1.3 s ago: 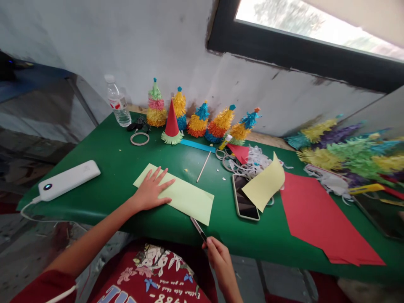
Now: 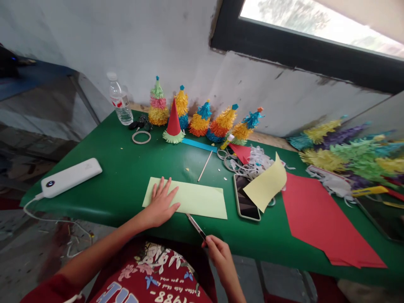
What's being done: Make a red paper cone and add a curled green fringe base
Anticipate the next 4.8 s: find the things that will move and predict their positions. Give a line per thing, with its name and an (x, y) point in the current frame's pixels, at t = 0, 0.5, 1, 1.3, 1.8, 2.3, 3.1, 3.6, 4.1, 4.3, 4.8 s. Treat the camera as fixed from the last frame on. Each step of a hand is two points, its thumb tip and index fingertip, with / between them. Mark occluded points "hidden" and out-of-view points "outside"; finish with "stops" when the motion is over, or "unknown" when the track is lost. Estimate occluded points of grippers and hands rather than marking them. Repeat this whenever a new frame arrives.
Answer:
silver craft knife: (196, 226) (194, 227) (161, 222) (141, 220) (224, 220) (229, 171) (230, 169) stops
light green paper sheet: (186, 198) (187, 201) (188, 201) (188, 201) (187, 200) (177, 193) (180, 179) (183, 169) (186, 159) (185, 169) (180, 198)
thin wooden stick: (205, 166) (205, 166) (205, 166) (205, 166) (205, 166) (205, 166) (219, 160) (213, 152) stops
left hand: (177, 201)/(178, 187) (164, 199)/(175, 193) (164, 196)/(175, 193) (165, 196)/(175, 193) (162, 209)/(173, 193) (150, 199)/(160, 178) (160, 187)/(163, 164) (167, 174)/(169, 154) (167, 157)/(167, 141) (157, 159)/(160, 159) (143, 196)/(146, 199)
right hand: (205, 235)/(202, 247) (203, 236)/(199, 248) (172, 228)/(169, 241) (157, 227)/(154, 240) (227, 232)/(226, 244) (230, 183)/(227, 180) (219, 174)/(216, 174) (203, 168)/(204, 165) (210, 160)/(207, 160) (212, 176)/(209, 175) (214, 214)/(207, 213)

